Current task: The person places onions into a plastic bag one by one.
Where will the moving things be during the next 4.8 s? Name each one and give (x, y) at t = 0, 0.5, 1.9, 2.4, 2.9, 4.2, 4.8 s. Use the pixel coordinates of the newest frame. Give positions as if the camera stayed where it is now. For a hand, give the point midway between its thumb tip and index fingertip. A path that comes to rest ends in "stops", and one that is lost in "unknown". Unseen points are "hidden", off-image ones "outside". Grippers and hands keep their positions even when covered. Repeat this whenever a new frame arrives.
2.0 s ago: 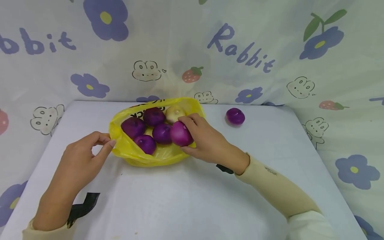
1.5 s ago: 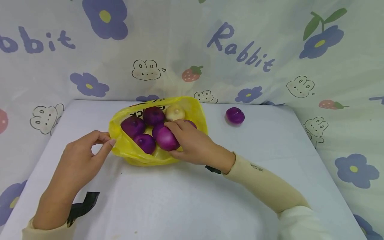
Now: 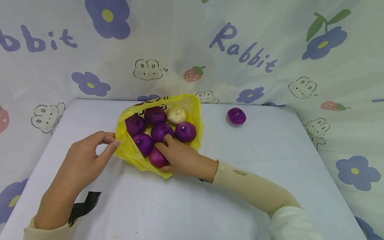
right hand: (151, 160) (151, 158) (196, 138) (214, 128) (228, 122) (230, 114) (230, 114)

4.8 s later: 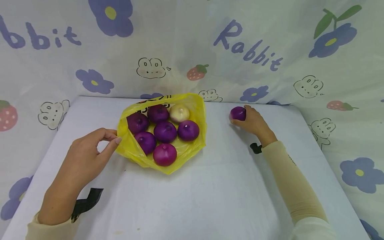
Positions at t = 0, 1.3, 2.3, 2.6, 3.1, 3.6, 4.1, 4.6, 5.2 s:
dark purple onion: (238, 114) (239, 117) (242, 119) (236, 119) (220, 119) (188, 127) (179, 138) (180, 143) (182, 146)
right hand: (234, 113) (234, 118) (236, 119) (231, 120) (211, 119) (179, 129) (170, 140) (172, 144) (174, 149)

